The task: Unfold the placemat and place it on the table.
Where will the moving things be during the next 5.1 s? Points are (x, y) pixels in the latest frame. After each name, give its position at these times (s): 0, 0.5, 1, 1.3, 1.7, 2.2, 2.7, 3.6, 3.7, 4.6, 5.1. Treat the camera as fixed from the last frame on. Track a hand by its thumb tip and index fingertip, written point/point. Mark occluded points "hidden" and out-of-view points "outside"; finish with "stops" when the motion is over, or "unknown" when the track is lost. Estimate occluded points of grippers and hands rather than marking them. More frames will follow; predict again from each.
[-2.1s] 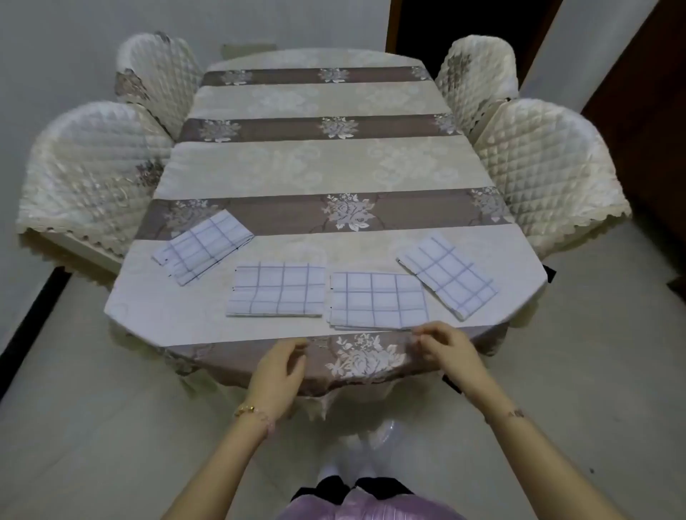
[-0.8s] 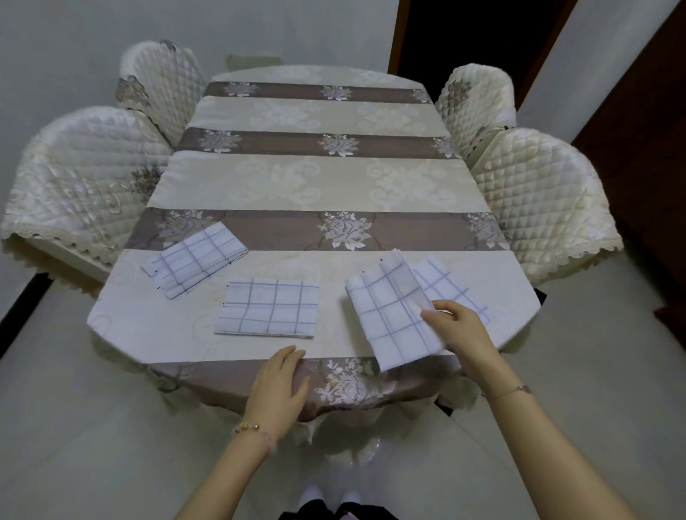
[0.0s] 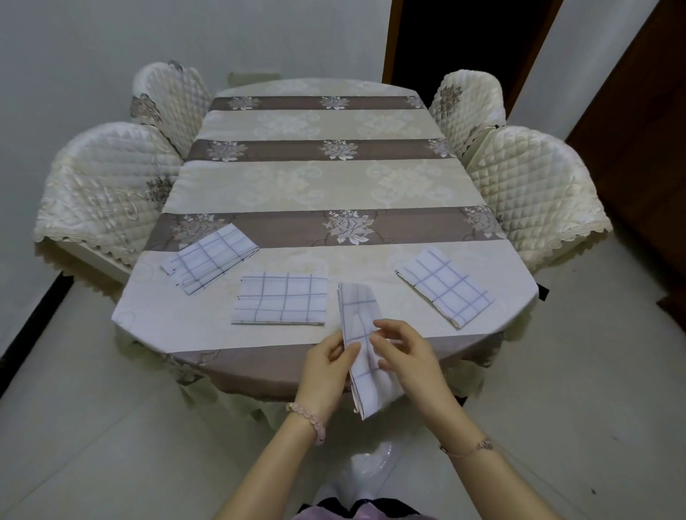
white checked placemat: (364, 348) (365, 340) (362, 339) (359, 330) (356, 324) (355, 328) (389, 361) (386, 383) (385, 384) (333, 333) (333, 322)
left hand: (356, 343)/(368, 333) (365, 347)/(375, 335) (362, 330)/(367, 338) (356, 322)/(361, 330) (316, 309)/(320, 313) (296, 324)/(305, 326) (374, 300)/(366, 267) (357, 305)/(374, 313) (356, 306)/(374, 315) (246, 287)/(253, 293) (266, 289)/(252, 271)
right hand: (372, 334)/(373, 320) (363, 333)/(367, 321) (371, 328)/(365, 324) (364, 321)/(358, 320) (399, 303)/(385, 312) (408, 309)/(400, 307) (406, 314)/(398, 316) (364, 297)/(368, 293) (359, 301)/(366, 296) (418, 287)/(413, 294) (413, 340)/(418, 343)

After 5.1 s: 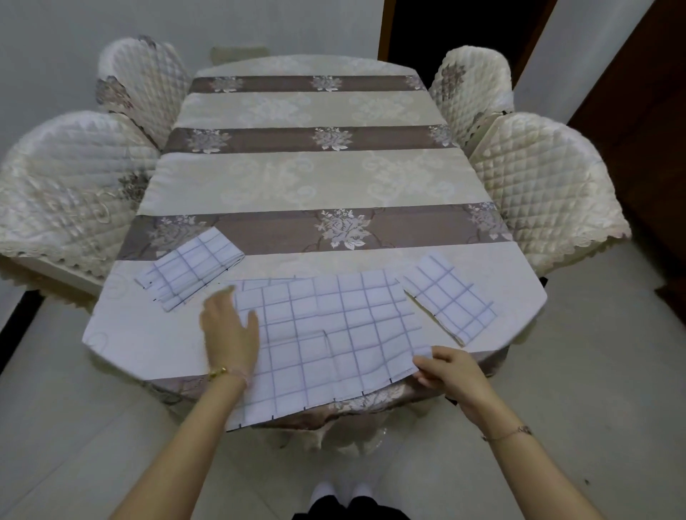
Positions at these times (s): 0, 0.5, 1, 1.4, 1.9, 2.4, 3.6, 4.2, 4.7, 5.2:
white checked placemat: (327, 345) (291, 369) (346, 342) (417, 354) (630, 480) outside (661, 152) (538, 72) (447, 84) (401, 105)
left hand: (251, 310)/(235, 290) (372, 347)/(378, 363) (207, 248)/(207, 273) (281, 244)/(286, 255) (506, 308)/(505, 328) (659, 356)/(644, 370) (586, 120)/(586, 132) (490, 52)/(488, 64) (409, 94)/(424, 92) (374, 123)/(375, 133)
right hand: (414, 363)/(421, 370) (414, 366)/(407, 368) (509, 320)/(502, 319) (607, 346)/(591, 341) outside outside outside (535, 23)/(532, 31) (417, 35)/(424, 41) (360, 64)/(370, 59)

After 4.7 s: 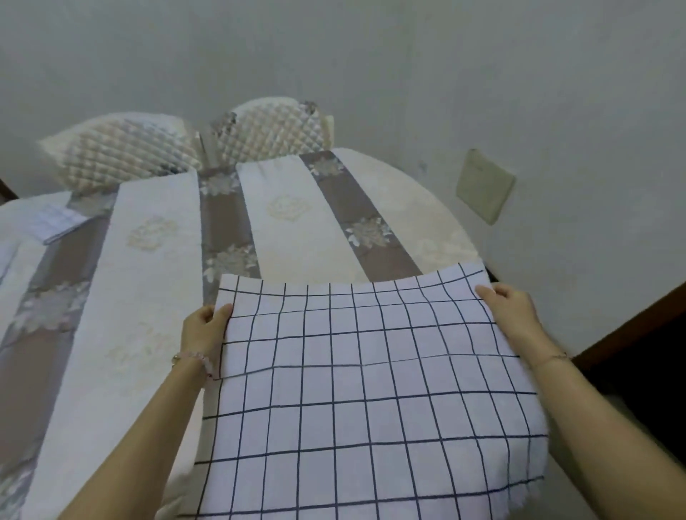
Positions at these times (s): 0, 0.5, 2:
white checked placemat: (364, 386) (349, 341) (334, 304)
left hand: (229, 306)/(225, 324) (237, 294)/(235, 303) (293, 332)/(276, 299)
right hand: (476, 289)/(486, 308) (413, 250)/(425, 255) (426, 322)/(415, 309)

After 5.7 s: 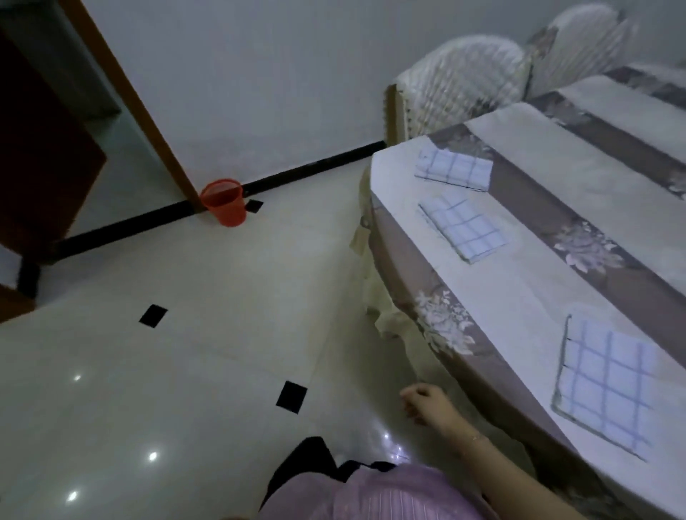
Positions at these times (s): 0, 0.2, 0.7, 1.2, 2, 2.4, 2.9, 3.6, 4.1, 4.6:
white checked placemat: (463, 226) (463, 226) (463, 226) (463, 226) (478, 231) (491, 240) (471, 254) (453, 262) (487, 285) (473, 239)

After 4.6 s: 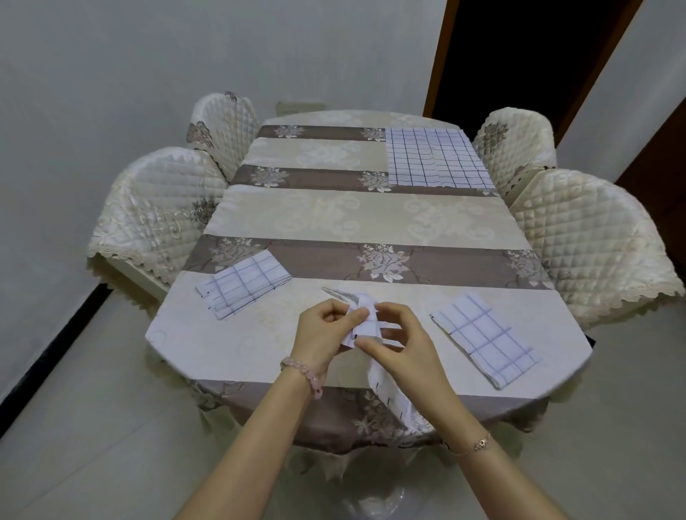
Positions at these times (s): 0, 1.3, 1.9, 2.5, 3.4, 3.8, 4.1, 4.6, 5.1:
white checked placemat: (377, 359) (354, 375) (339, 366) (355, 352) (334, 370) (307, 397) (216, 497) outside outside
left hand: (366, 311)/(360, 319) (267, 315)/(266, 315) (403, 374)/(387, 330) (291, 297)/(294, 301) (226, 324)/(224, 331) (168, 414)/(178, 411) outside outside outside
right hand: (358, 334)/(371, 306) (436, 324)/(430, 338) (418, 361)/(421, 372) (446, 332)/(440, 336) (441, 351)/(447, 352) (413, 347)/(418, 364) (304, 378)/(332, 388) (155, 439)/(168, 446) (20, 354)/(27, 354)

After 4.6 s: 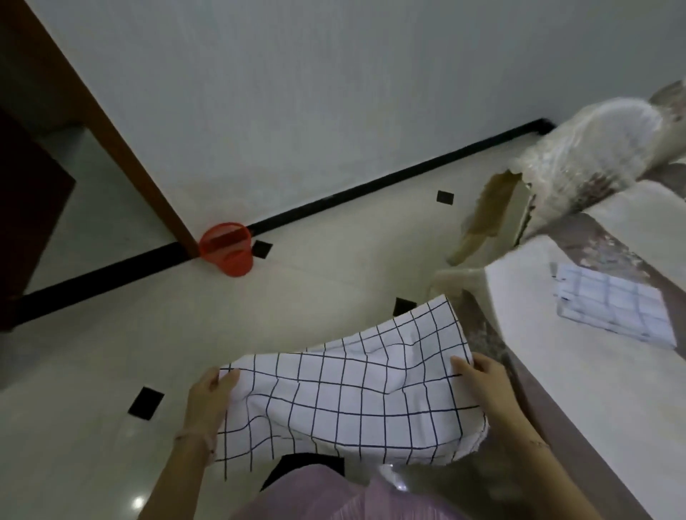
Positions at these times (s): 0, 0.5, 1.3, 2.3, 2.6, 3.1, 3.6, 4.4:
white checked placemat: (354, 399) (343, 275) (413, 163) (610, 98) (668, 112) outside outside outside
left hand: (238, 372)/(244, 371) (257, 186)/(263, 187) (389, 64)/(390, 69) outside outside outside outside outside
right hand: (452, 359)/(450, 370) (416, 210)/(423, 216) (490, 113)/(487, 128) outside outside outside outside outside

